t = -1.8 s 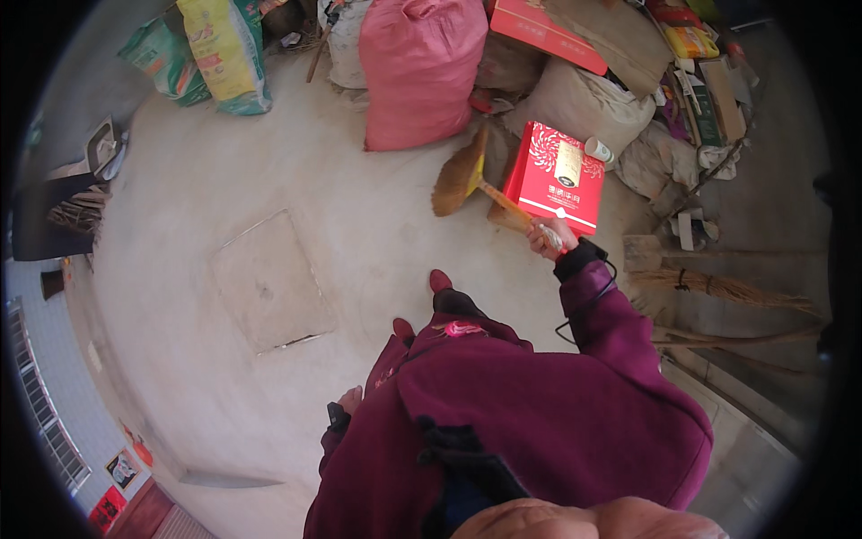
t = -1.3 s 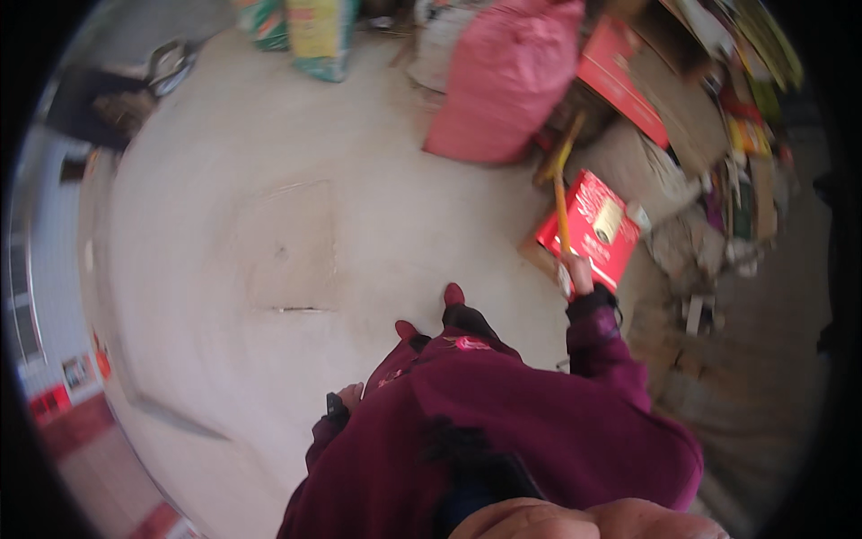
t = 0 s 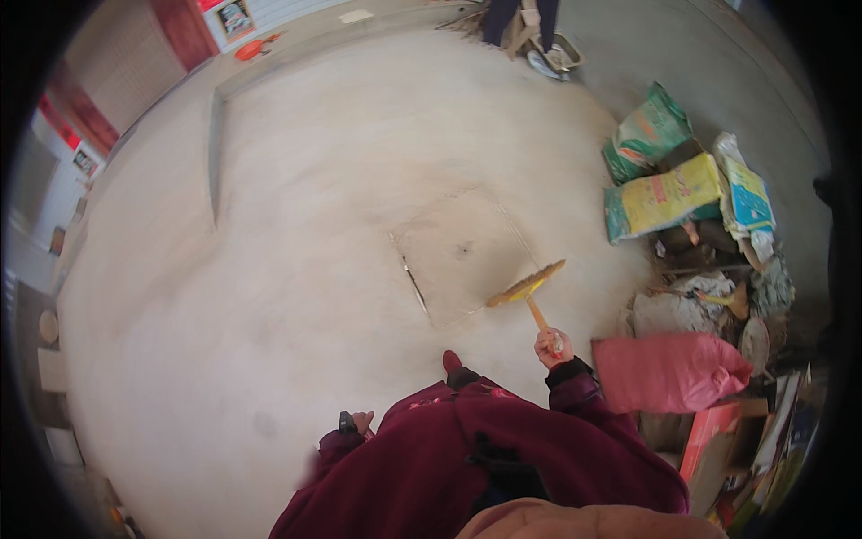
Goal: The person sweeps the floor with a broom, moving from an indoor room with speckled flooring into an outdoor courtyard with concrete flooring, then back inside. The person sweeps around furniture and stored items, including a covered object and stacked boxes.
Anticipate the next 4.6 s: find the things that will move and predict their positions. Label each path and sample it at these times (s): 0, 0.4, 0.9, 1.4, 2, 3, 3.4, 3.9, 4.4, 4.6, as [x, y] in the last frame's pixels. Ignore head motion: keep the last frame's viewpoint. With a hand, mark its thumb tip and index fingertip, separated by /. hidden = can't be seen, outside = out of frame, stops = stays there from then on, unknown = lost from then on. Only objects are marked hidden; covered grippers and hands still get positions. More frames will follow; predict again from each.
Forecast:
broom with yellow head and orange handle: [529, 295] [461, 236] [382, 243] [341, 238] [268, 202] [208, 194] [188, 183] [169, 173] [154, 171] [156, 169]
left hand: [374, 415]/[367, 419] [363, 410]/[363, 417] [359, 413]/[360, 416] [309, 390]/[313, 399] [277, 365]/[285, 373] [198, 322]/[204, 333] [178, 310]/[184, 321] [164, 294]/[169, 304] [129, 264]/[133, 273] [128, 254]/[132, 261]
right hand: [551, 328]/[554, 333] [483, 278]/[488, 282] [408, 271]/[412, 275] [356, 245]/[359, 246] [283, 215]/[285, 215] [219, 192]/[219, 192] [191, 183]/[192, 184] [174, 175]/[175, 175] [157, 173]/[157, 173] [158, 171]/[158, 171]

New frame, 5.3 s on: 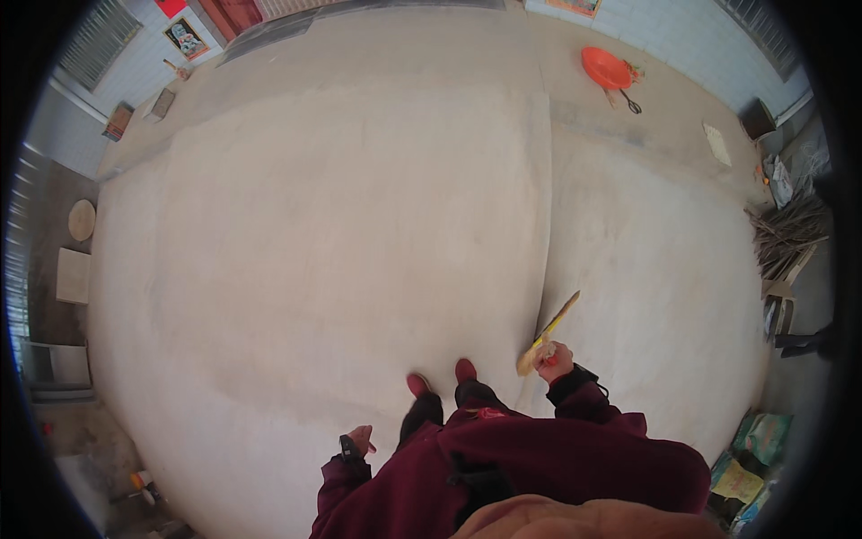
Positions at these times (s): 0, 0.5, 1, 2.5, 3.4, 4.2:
broom with yellow head and orange handle: [545, 337] [497, 229] [478, 152] [480, 23] outside outside
left hand: [369, 427]/[369, 430] [302, 325]/[304, 334] [294, 239]/[294, 251] [329, 66]/[323, 79] outside outside
right hand: [551, 340]/[550, 344] [496, 240]/[494, 248] [447, 178]/[447, 179] [464, 31]/[469, 33] outside outside

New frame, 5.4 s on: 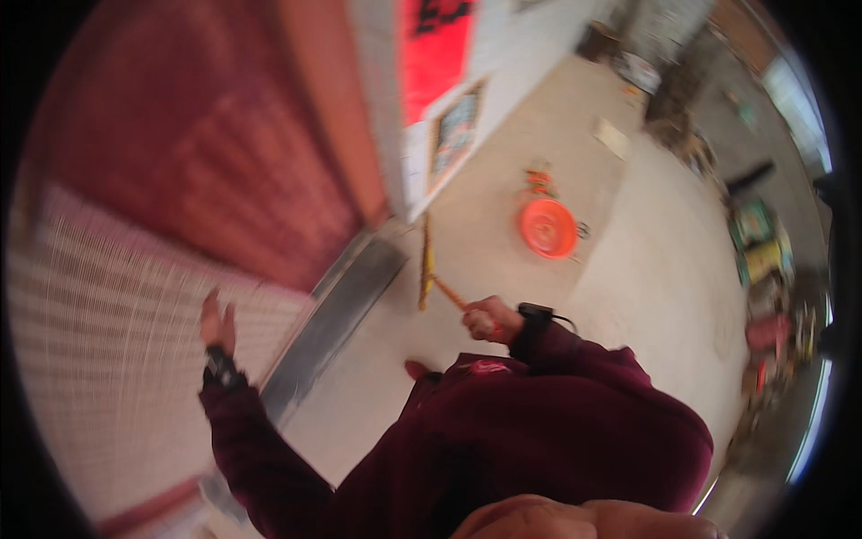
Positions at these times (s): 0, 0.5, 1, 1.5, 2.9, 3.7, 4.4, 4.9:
broom with yellow head and orange handle: [434, 279] [366, 293] [356, 275] [340, 283] [192, 330] [146, 282] [121, 221] [95, 231]
bamboo door curtain: [128, 364] [90, 338] [90, 310] [182, 434] outside hidden [33, 341] [33, 341]
left hand: [229, 308]/[216, 291] [222, 292]/[208, 269] [224, 288]/[221, 290] [314, 418]/[311, 422] [312, 450]/[311, 457] [186, 386]/[190, 391] [106, 271]/[111, 274] [98, 237]/[106, 240]
right hand: [469, 309]/[475, 313] [439, 318]/[441, 324] [427, 277]/[438, 284] [428, 266]/[434, 267] [231, 318]/[237, 318] [161, 277]/[166, 281] [129, 224]/[131, 224] [105, 224]/[107, 223]

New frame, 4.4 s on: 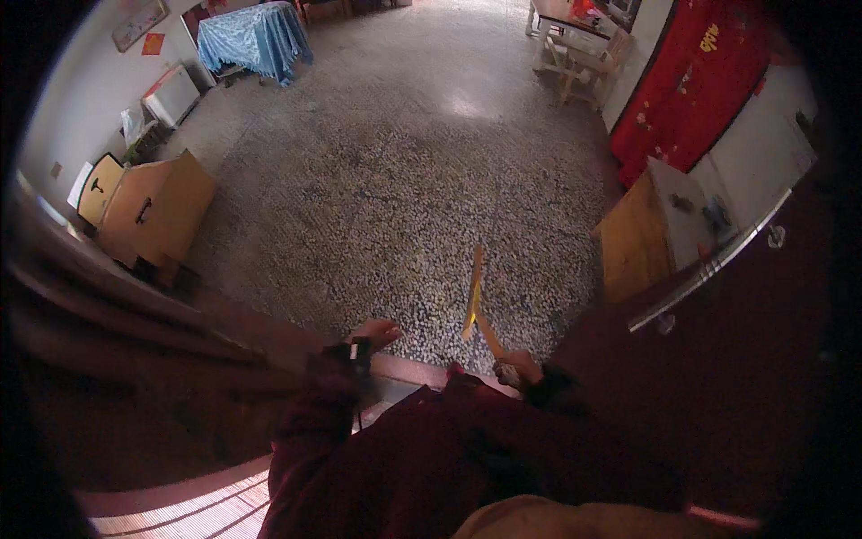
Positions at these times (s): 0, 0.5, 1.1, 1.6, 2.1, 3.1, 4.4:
broom with yellow head and orange handle: [478, 313] [420, 245] [312, 179] [279, 176] [250, 193] [173, 228] [162, 264]
left hand: [399, 336]/[397, 329] [430, 293]/[430, 294] [349, 192]/[364, 202] [306, 189]/[316, 192] [259, 220]/[256, 216] [178, 246]/[182, 246] [171, 276]/[173, 278]
right hand: [497, 367]/[498, 368] [456, 293]/[460, 294] [346, 208]/[347, 207] [292, 167]/[292, 180] [281, 174]/[282, 184] [249, 173]/[250, 176] [210, 187]/[210, 190]

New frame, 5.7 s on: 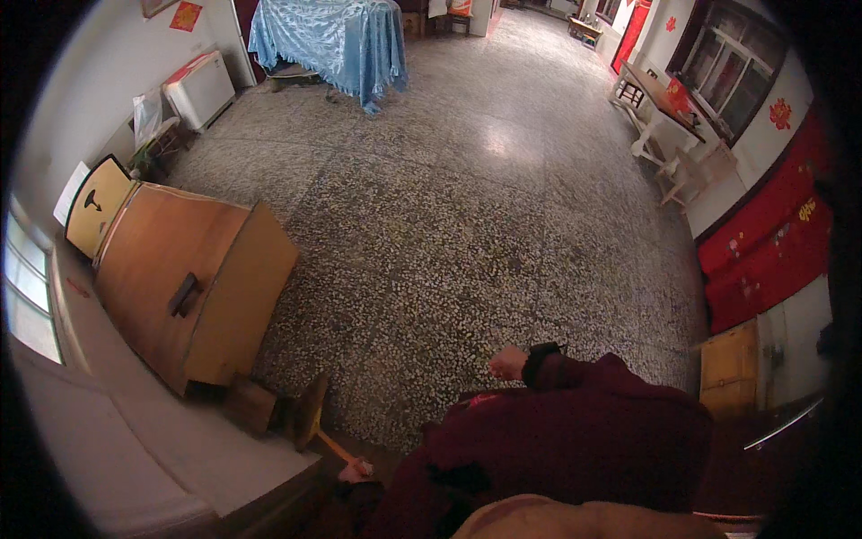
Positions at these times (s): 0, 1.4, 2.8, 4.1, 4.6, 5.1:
broom with yellow head and orange handle: [318, 431] [326, 436] [366, 402] [503, 225] [607, 203] [574, 240]
left hand: [357, 455]/[363, 457] [380, 471]/[388, 475] [392, 447]/[393, 453] [469, 289]/[461, 292] [534, 220]/[538, 215] [511, 186]/[510, 185]
right hand: [501, 376]/[500, 373] [489, 377]/[490, 377] [529, 360]/[531, 361] [546, 289]/[548, 296] [552, 216]/[548, 218] [577, 242]/[575, 246]

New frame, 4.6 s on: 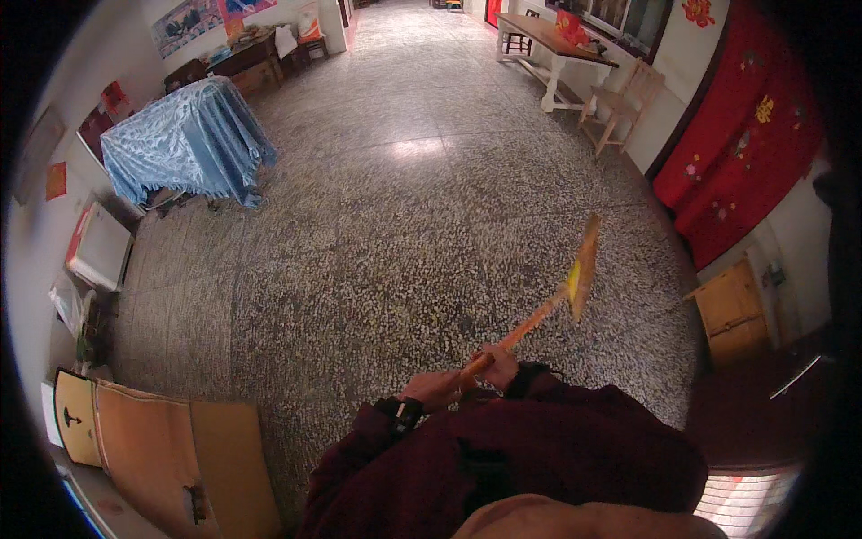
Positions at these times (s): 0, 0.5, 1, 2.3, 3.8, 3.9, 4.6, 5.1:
broom with yellow head and orange handle: [552, 302] [523, 319] [533, 229] [498, 132] [460, 69] [459, 69] [454, 53] [450, 44]
left hand: [456, 393]/[461, 374] [417, 312]/[415, 306] [377, 304]/[376, 309] [391, 163]/[388, 168] [384, 88]/[384, 91] [384, 84]/[383, 88] [389, 63]/[389, 66] [392, 56]/[391, 59]
right hand: [482, 346]/[477, 354] [526, 320]/[525, 326] [544, 243]/[546, 243] [509, 137]/[508, 137] [468, 69]/[466, 69] [467, 68]/[465, 69] [458, 52]/[458, 52] [455, 44]/[456, 44]

